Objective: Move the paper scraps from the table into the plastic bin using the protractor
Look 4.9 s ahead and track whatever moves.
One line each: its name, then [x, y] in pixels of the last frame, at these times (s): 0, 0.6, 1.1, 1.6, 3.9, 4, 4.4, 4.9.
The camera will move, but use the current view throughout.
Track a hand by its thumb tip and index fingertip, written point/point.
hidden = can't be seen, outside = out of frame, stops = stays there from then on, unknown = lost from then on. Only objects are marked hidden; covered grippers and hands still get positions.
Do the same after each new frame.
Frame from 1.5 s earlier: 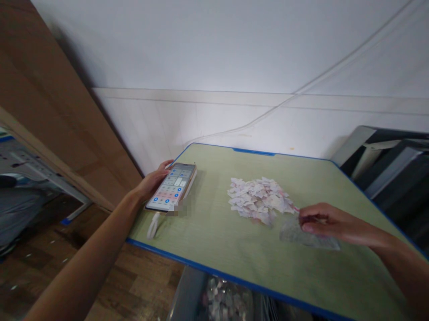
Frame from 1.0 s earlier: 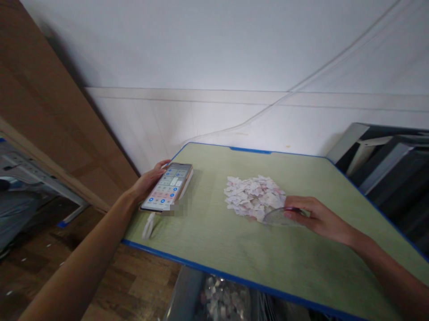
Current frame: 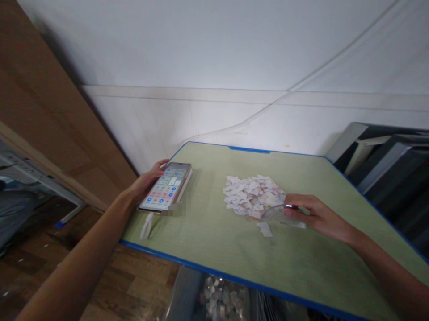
clear plastic protractor: [282, 217] [285, 220] [291, 228] [285, 224] [290, 226] [290, 224] [289, 225] [281, 225]
larger white paper scrap: [265, 229] [265, 229] [271, 235] [275, 238] stops
left hand: [169, 174]/[170, 161] [172, 184]/[169, 160] [167, 174]/[170, 161] [167, 174]/[170, 161] [165, 163]/[162, 159] [153, 154]/[152, 154] [225, 152]/[228, 154] [219, 159]/[221, 159]
right hand: [279, 208]/[290, 220] [279, 212]/[292, 223] [280, 220]/[297, 229] [280, 216]/[295, 225] [283, 218]/[299, 227] [283, 215]/[295, 225] [280, 221]/[290, 225] [278, 218]/[292, 225]

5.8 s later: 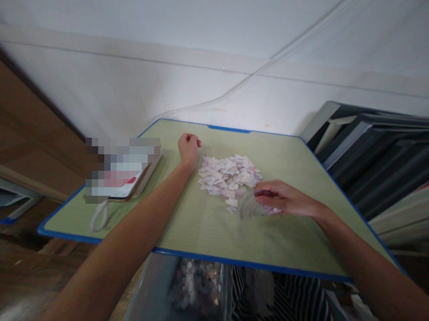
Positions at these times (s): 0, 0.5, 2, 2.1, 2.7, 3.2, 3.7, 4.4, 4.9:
clear plastic protractor: [256, 207] [257, 209] [238, 213] [241, 212] [243, 218] [234, 222] [228, 242] [252, 217] [241, 222]
right hand: [251, 200]/[261, 204] [252, 203]/[265, 207] [236, 203]/[248, 211] [236, 203]/[248, 212] [242, 210]/[237, 210] [233, 216]/[226, 215] [227, 234]/[221, 231] [247, 210]/[243, 210] [237, 217]/[232, 217]

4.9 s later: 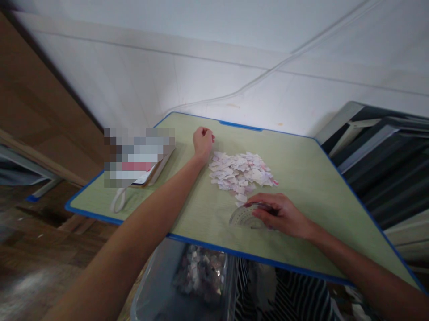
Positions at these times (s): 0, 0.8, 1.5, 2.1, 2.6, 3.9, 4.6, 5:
clear plastic protractor: [249, 218] [245, 231] [268, 199] [262, 206] [254, 215] [251, 215] [242, 238] [245, 230]
small white paper scrap: [240, 204] [240, 204] [240, 204] [241, 210] [236, 221] [232, 214] [223, 250] hidden
right hand: [246, 212]/[240, 212] [242, 223]/[239, 224] [265, 191]/[260, 191] [259, 198]/[254, 199] [254, 206]/[247, 207] [253, 207]/[247, 207] [245, 230]/[238, 229] [247, 222]/[241, 222]

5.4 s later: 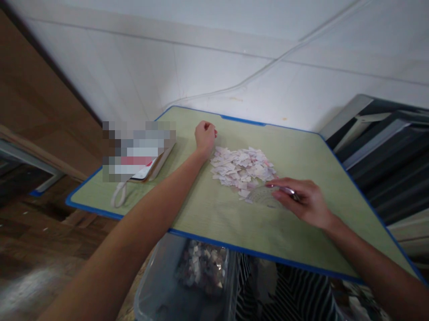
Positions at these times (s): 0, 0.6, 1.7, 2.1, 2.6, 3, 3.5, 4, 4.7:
clear plastic protractor: [267, 196] [271, 199] [277, 190] [283, 200] [286, 207] [288, 214] [283, 194] [283, 193] [277, 199]
small white paper scrap: hidden [251, 206] [257, 196] [260, 212] [266, 220] [271, 228] [259, 201] [259, 201] [255, 208]
right hand: [269, 189]/[262, 190] [272, 192]/[265, 192] [278, 183]/[269, 183] [280, 192]/[272, 193] [282, 199]/[275, 202] [283, 204]/[277, 207] [278, 187]/[271, 187] [280, 186]/[272, 186] [273, 193]/[267, 192]

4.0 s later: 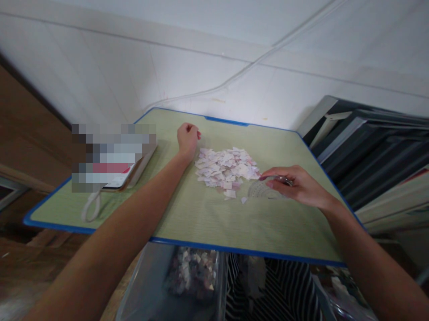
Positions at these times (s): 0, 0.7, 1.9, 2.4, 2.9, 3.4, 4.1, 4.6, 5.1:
clear plastic protractor: [266, 190] [261, 196] [263, 207] [266, 213] [269, 213] [267, 209] [270, 231] [261, 204] [251, 216]
small white paper scrap: [244, 200] [241, 206] [248, 220] [251, 230] [250, 228] [253, 226] [262, 253] hidden hidden
right hand: [262, 183]/[256, 183] [256, 191]/[252, 190] [260, 201]/[253, 202] [261, 207]/[254, 208] [263, 208]/[257, 210] [264, 203]/[257, 206] [264, 225]/[259, 227] [256, 198]/[256, 200] [247, 210]/[244, 209]

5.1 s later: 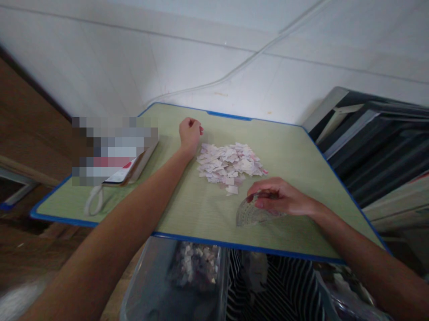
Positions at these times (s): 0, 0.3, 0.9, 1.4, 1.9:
clear plastic protractor: [253, 212] [244, 209] [235, 206] [224, 227] [226, 232]
right hand: [249, 206]/[247, 205] [242, 202]/[238, 202] [238, 199]/[241, 200] [227, 220]/[229, 220] [227, 228]/[230, 228]

